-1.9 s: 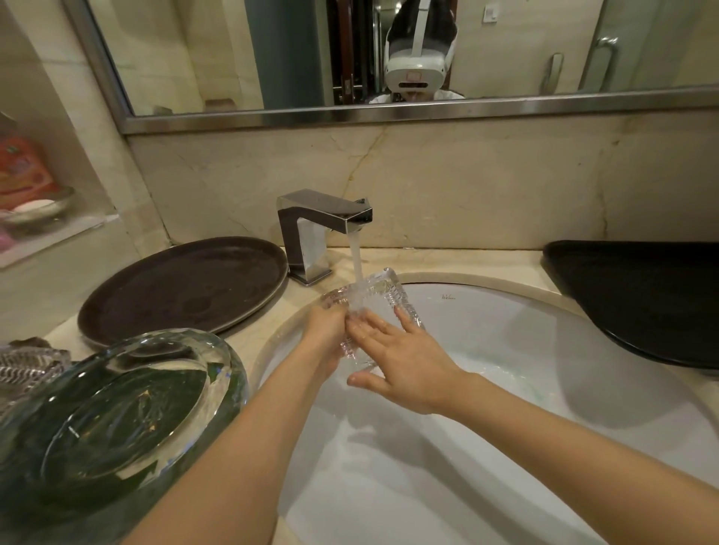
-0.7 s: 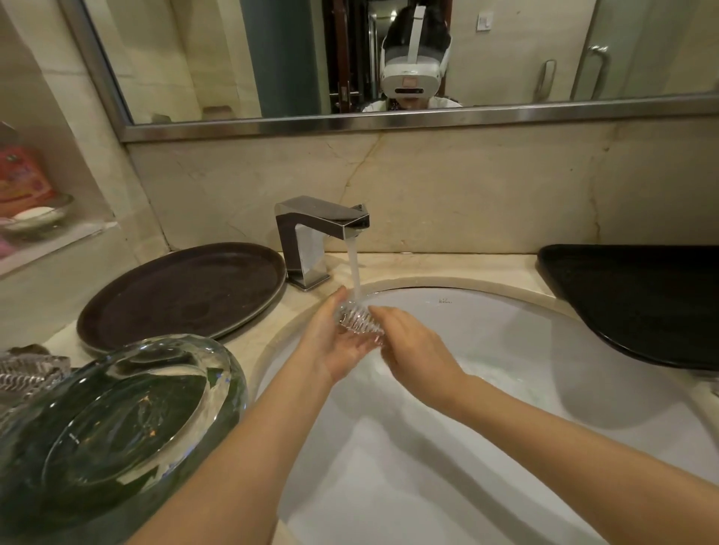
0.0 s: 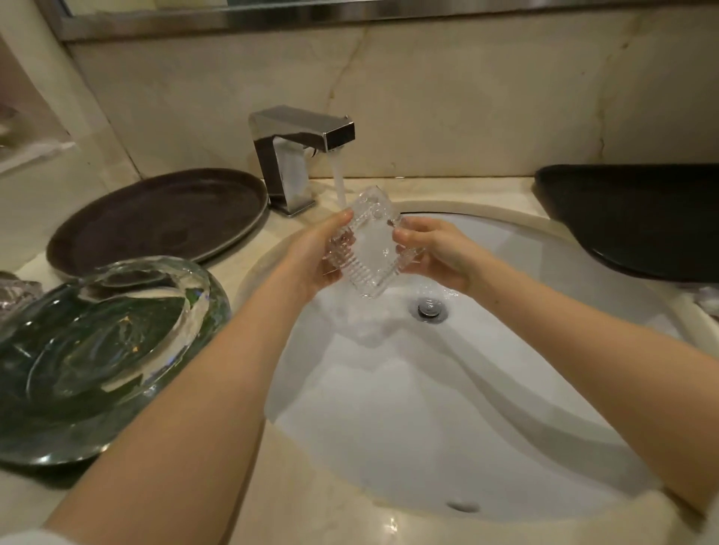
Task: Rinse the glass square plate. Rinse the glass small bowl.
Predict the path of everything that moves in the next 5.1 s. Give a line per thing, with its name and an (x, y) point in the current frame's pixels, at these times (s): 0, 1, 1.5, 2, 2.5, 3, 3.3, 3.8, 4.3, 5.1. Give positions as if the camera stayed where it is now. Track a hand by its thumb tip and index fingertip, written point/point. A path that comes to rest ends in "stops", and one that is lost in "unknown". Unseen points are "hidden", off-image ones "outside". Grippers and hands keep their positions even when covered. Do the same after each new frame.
square ribbed glass plate: (372, 242) (379, 268) (441, 282) (639, 303) outside outside outside hidden hidden hidden
left hand: (356, 215)/(357, 226) (360, 235)/(366, 267) (393, 233)/(402, 268) (519, 278)/(533, 234) outside outside outside outside (254, 286)/(251, 245) outside
right hand: (388, 236)/(380, 227) (401, 226)/(387, 243) (440, 290)/(438, 256) (641, 312)/(626, 256) outside outside outside outside (249, 268)/(246, 252) outside

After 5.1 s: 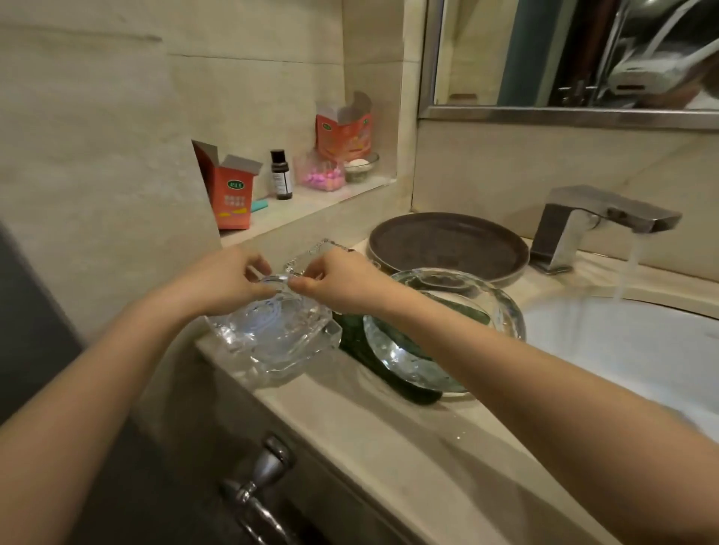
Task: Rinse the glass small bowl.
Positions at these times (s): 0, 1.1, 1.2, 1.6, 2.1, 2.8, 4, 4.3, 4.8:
small faceted glass bowl: (275, 306) (666, 299) (663, 311) (633, 328) (634, 336) (640, 333) (639, 324) (643, 326) (648, 338)
left hand: (279, 287)/(272, 271) (608, 266)/(596, 276) (608, 281)/(610, 284) (588, 308)/(583, 304) (596, 306)/(591, 329) (576, 306)/(573, 317) (573, 299)/(588, 315) (590, 287)/(597, 313) (607, 284)/(588, 289)
right hand: (283, 277)/(304, 291) (665, 278)/(656, 283) (659, 308)/(652, 305) (638, 347)/(646, 306) (632, 346)/(635, 339) (634, 346)/(641, 334) (660, 318)/(639, 313) (673, 312)/(618, 323) (660, 310)/(633, 321)

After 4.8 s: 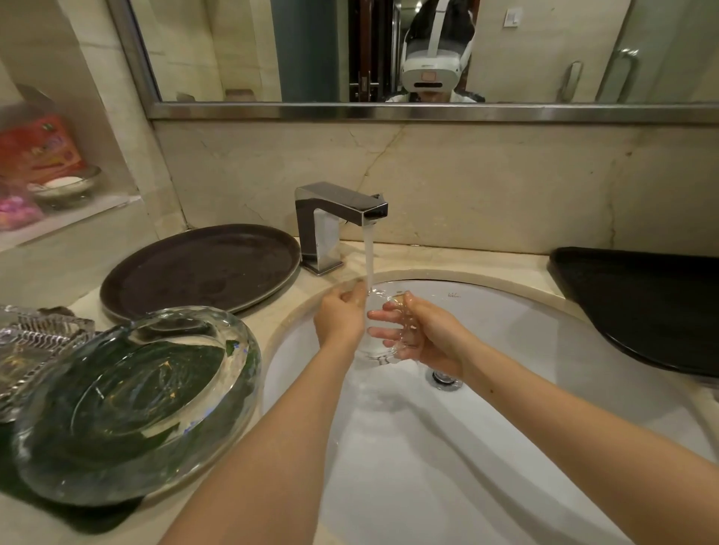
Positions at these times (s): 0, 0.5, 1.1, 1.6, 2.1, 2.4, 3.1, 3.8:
small faceted glass bowl: (384, 326) (386, 315) (392, 316) (372, 307) (379, 308) (380, 306) (375, 305) (390, 301)
left hand: (360, 276)/(354, 282) (376, 272)/(382, 296) (363, 298)/(381, 312) (359, 297)/(359, 299) (358, 283)/(362, 300) (359, 283)/(361, 286) (361, 287)/(361, 281) (373, 291)/(357, 286)
right hand: (399, 291)/(383, 307) (383, 303)/(375, 296) (375, 343)/(354, 309) (376, 327)/(376, 298) (404, 295)/(387, 310) (404, 300)/(383, 299) (386, 316)/(381, 310) (400, 307)/(418, 292)

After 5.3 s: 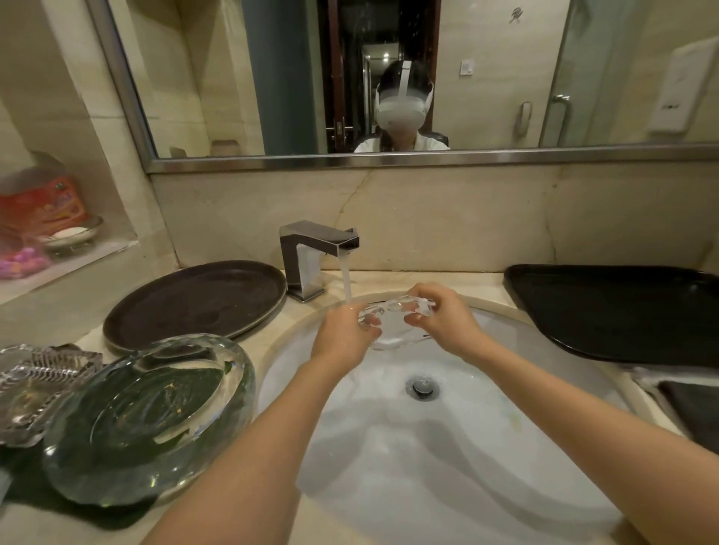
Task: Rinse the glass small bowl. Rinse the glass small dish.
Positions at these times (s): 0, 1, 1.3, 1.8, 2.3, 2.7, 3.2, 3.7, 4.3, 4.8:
small faceted glass bowl: (395, 320) (534, 381) outside outside outside outside hidden hidden hidden hidden
small shallow faceted glass dish: hidden hidden hidden hidden hidden hidden outside outside outside (288, 313)
left hand: (376, 326)/(375, 309) (484, 353)/(478, 363) (651, 332)/(629, 349) outside outside (596, 323)/(593, 324) (224, 313)/(217, 302) outside outside (255, 330)/(270, 311)
right hand: (403, 318)/(401, 310) (545, 359)/(542, 372) outside outside outside (614, 315)/(589, 315) (226, 316)/(220, 317) outside outside/(1, 404) (291, 287)/(294, 299)

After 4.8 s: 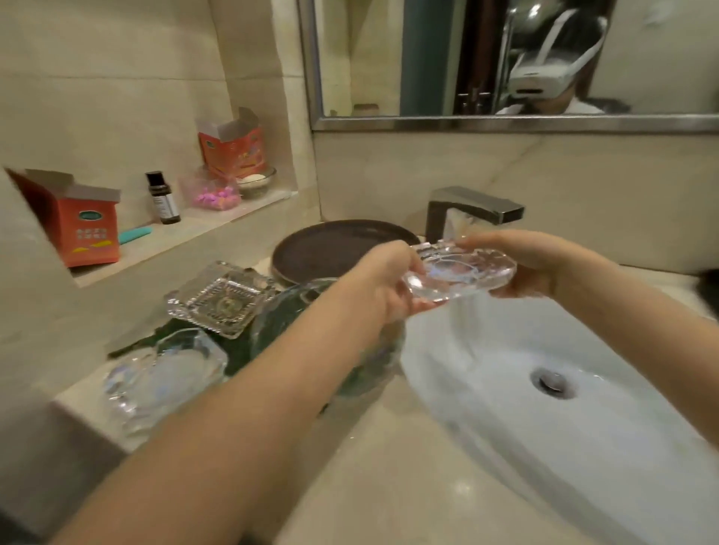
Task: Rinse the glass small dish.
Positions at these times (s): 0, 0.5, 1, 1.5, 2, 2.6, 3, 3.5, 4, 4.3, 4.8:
small shallow faceted glass dish: (458, 271) (498, 303) (501, 313) (518, 310) (507, 319) (489, 314) (497, 310) (511, 309) (506, 309) (501, 309) (508, 317)
left hand: (418, 282)/(431, 268) (473, 291)/(476, 289) (511, 307)/(472, 303) (494, 309)/(498, 298) (477, 288)/(492, 291) (482, 291)/(498, 303) (473, 281)/(491, 292) (476, 271)/(485, 289) (515, 284)/(473, 280) (457, 272)/(473, 296) (489, 273)/(478, 267)
right hand: (452, 248)/(455, 260) (518, 316)/(509, 302) (510, 319)/(503, 308) (536, 302)/(523, 300) (515, 313)/(512, 304) (503, 331)/(483, 286) (495, 302)/(514, 277) (535, 289)/(511, 299) (528, 288)/(515, 298) (526, 287)/(518, 300) (519, 290)/(515, 299)

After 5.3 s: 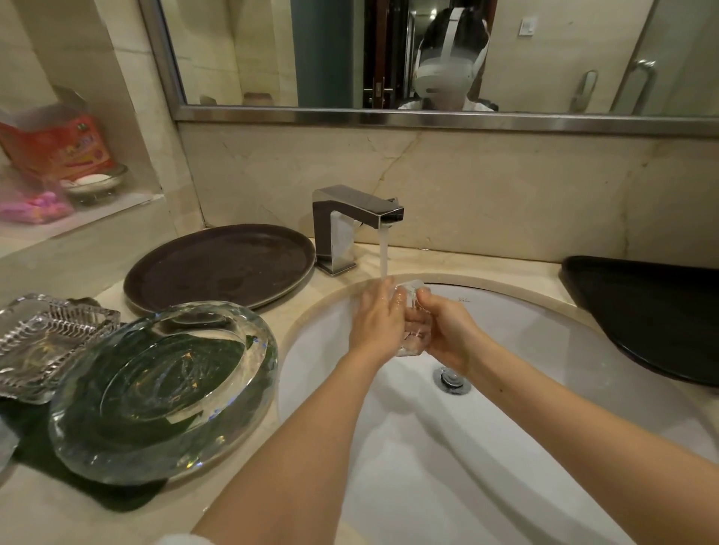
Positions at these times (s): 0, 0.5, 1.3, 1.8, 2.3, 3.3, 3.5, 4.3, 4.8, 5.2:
small shallow faceted glass dish: (407, 318) (393, 303) (379, 312) (377, 309) (377, 301) (405, 304) (411, 303) (403, 288) (404, 298) (420, 303)
left hand: (400, 285)/(392, 270) (360, 273)/(380, 290) (370, 293)/(387, 306) (366, 283)/(379, 295) (374, 286)/(379, 286) (374, 270)/(390, 293) (381, 277)/(394, 287) (389, 295)/(392, 289) (385, 300)/(388, 284) (394, 301)/(399, 299)
right hand: (414, 291)/(398, 298) (416, 286)/(400, 293) (406, 344)/(377, 326) (394, 339)/(382, 323) (400, 312)/(404, 276) (427, 280)/(410, 302) (436, 280)/(419, 298) (417, 287)/(408, 280) (410, 311)/(419, 301) (446, 302)/(435, 291)

